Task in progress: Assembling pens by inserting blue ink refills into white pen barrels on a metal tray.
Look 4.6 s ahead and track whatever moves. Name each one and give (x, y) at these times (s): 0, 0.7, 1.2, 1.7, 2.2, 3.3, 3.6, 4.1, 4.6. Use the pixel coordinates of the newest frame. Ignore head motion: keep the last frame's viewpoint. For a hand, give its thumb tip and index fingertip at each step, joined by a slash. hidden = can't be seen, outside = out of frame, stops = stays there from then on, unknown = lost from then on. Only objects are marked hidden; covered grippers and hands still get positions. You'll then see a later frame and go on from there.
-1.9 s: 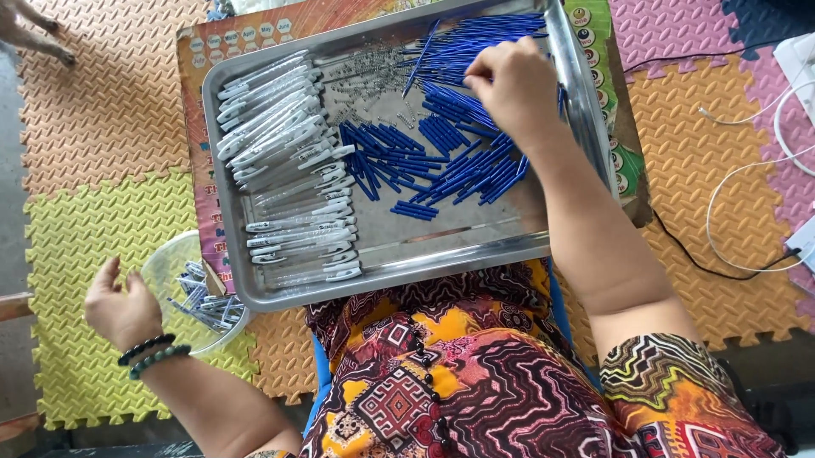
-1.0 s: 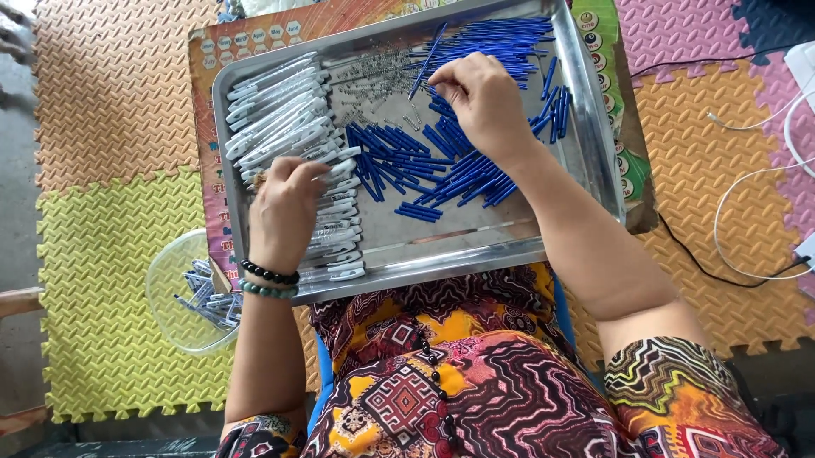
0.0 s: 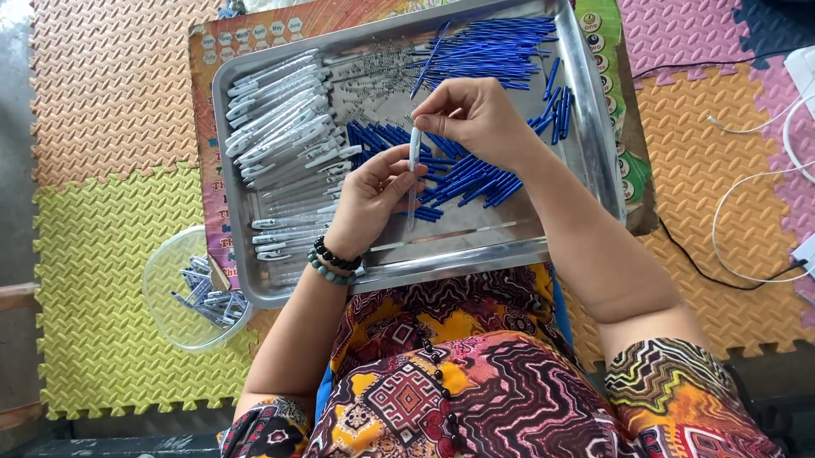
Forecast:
white pen barrel: (413, 173) (408, 174) (408, 175) (397, 171) (391, 172) (405, 173) (405, 170) (404, 177) (404, 176)
thin blue ink refill: hidden hidden hidden (519, 20) (455, 94) (409, 126) (397, 122) hidden hidden
short blue pen plunger: hidden hidden hidden hidden hidden hidden hidden (448, 81) (429, 98)
left hand: (411, 176)/(419, 150) (406, 176)/(412, 151) (407, 175)/(412, 151) (395, 170)/(405, 146) (390, 170)/(402, 144) (404, 176)/(413, 149) (406, 178)/(399, 135) (409, 183)/(383, 119) (406, 179)/(382, 121)
right hand: (415, 122)/(414, 118) (489, 92)/(497, 92) (505, 100)/(509, 102) (512, 28)/(514, 8) (491, 63)/(488, 54) (491, 80)/(492, 73) (490, 89)/(499, 85) (455, 90)/(438, 73) (443, 92)/(433, 99)

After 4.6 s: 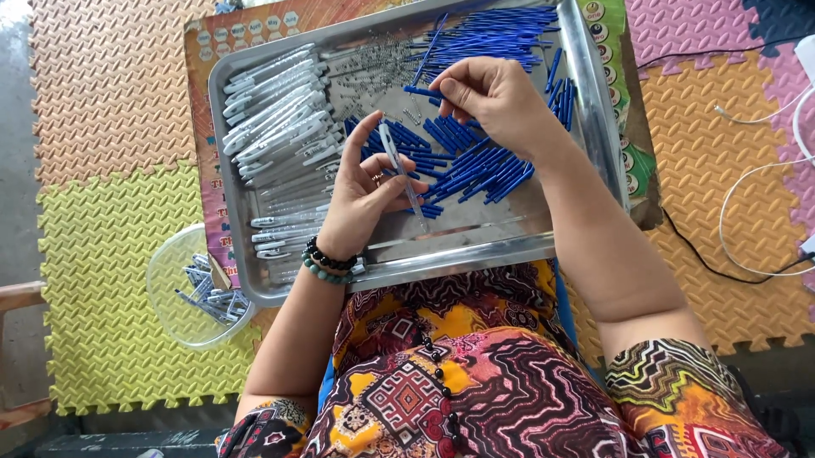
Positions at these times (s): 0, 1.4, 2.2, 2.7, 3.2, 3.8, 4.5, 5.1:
white pen barrel: (402, 173) (399, 174) (414, 185) stops
short blue pen plunger: (427, 93) (415, 112) (431, 121) (429, 119) (425, 121) (422, 131) stops
left hand: (405, 176)/(380, 116) (400, 175)/(400, 135) (416, 190)/(424, 153) (417, 189)/(424, 153) (417, 189)/(421, 149) (419, 189)/(422, 149) stops
right hand: (441, 86)/(431, 93) (433, 106)/(425, 102) (423, 110)/(430, 99) (422, 108)/(426, 98) (426, 105)/(421, 97) (419, 121)/(422, 123) (421, 133)/(410, 136) (424, 131)/(411, 134)

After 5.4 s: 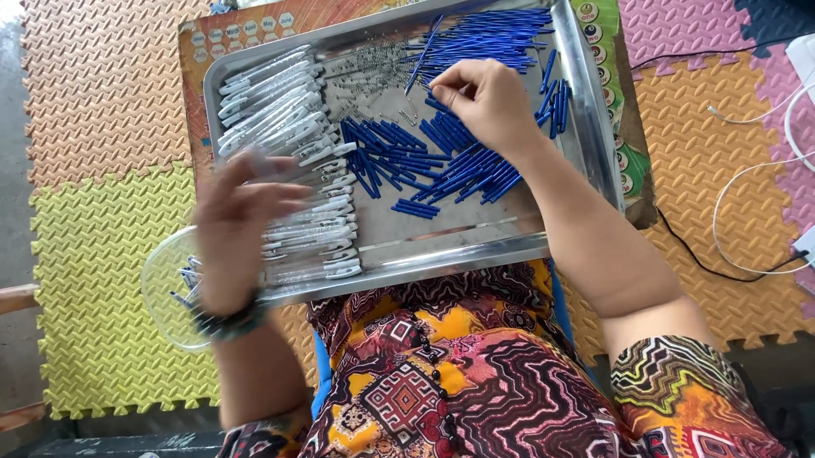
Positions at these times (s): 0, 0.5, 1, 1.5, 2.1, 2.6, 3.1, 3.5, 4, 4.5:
white pen barrel: hidden hidden (273, 135) (288, 150) (397, 172) (398, 174) stops
small metal spring: hidden hidden (414, 106) (407, 96) (410, 111) (409, 123) (398, 121) (399, 127) hidden hidden
left hand: (283, 189)/(274, 164) (139, 254)/(111, 235) (266, 162)/(265, 134) (294, 150)/(256, 124) (396, 157)/(396, 130) (395, 160)/(388, 125) (403, 169)/(404, 138) (404, 171)/(406, 140) (396, 163)/(401, 135) (395, 161)/(402, 137)
right hand: (431, 92)/(429, 90) (404, 116)/(410, 110) (419, 110)/(412, 103) (415, 104)/(406, 91) (412, 112)/(398, 88) (410, 119)/(391, 87) (400, 117)/(391, 102) (400, 128)/(397, 124) (505, 90)/(514, 89) (496, 100)/(501, 94)

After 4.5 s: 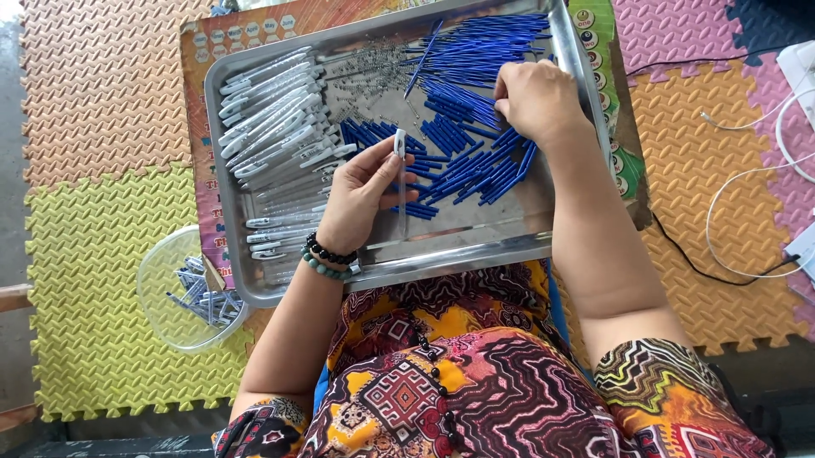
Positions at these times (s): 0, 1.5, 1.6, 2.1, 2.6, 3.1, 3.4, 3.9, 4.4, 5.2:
white pen barrel: (401, 179) (406, 193) (407, 193) (402, 182) (402, 184) (417, 192) (417, 189) (415, 189) (416, 193) (116, 248)
thin blue ink refill: (490, 89) (436, 117) (431, 125) hidden hidden hidden hidden hidden hidden hidden
short blue pen plunger: hidden hidden hidden (471, 101) (427, 125) (427, 132) (416, 122) (412, 134) (415, 141) (107, 229)
left hand: (396, 162)/(403, 138) (409, 172)/(419, 154) (411, 172)/(421, 153) (400, 165)/(408, 139) (404, 167)/(410, 143) (417, 180)/(427, 156) (415, 176)/(425, 152) (409, 174)/(421, 152) (411, 176)/(423, 154) (127, 250)/(114, 238)
right hand: (496, 104)/(501, 97) (449, 81)/(445, 81) (434, 100)/(433, 102) (463, 97)/(465, 94) (440, 110)/(433, 112) (427, 112)/(428, 115) (414, 111)/(410, 97) (411, 126)/(408, 122) (413, 138)/(416, 141) (416, 125)/(425, 122)

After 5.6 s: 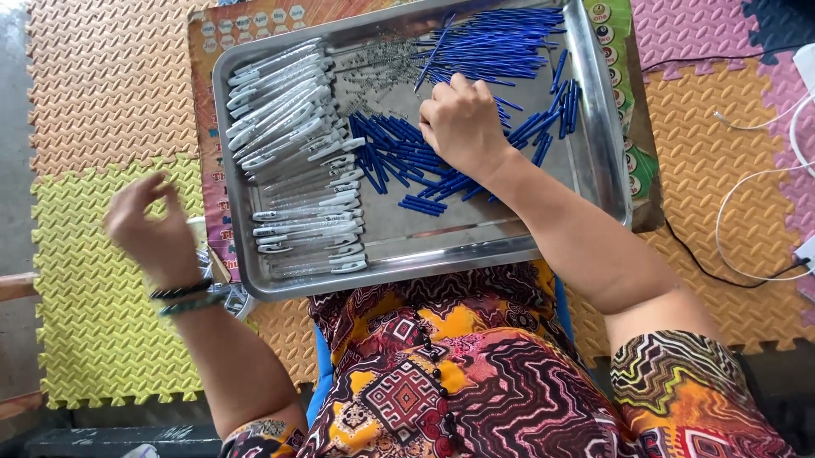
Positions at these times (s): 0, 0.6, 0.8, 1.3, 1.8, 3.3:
white pen barrel: (334, 150) (333, 147) (336, 128) (365, 136) (391, 173) (401, 161)
small metal spring: hidden (428, 106) (427, 93) (420, 90) (405, 121) hidden
left hand: (165, 182)/(162, 172) (359, 157)/(352, 143) (352, 126)/(345, 120) (372, 124)/(377, 112) (395, 140)/(403, 126) (395, 138)/(405, 113)
right hand: (422, 118)/(433, 116) (429, 105)/(436, 107) (429, 99)/(424, 86) (425, 88)/(431, 79) (406, 122)/(411, 113) (439, 69)/(438, 45)

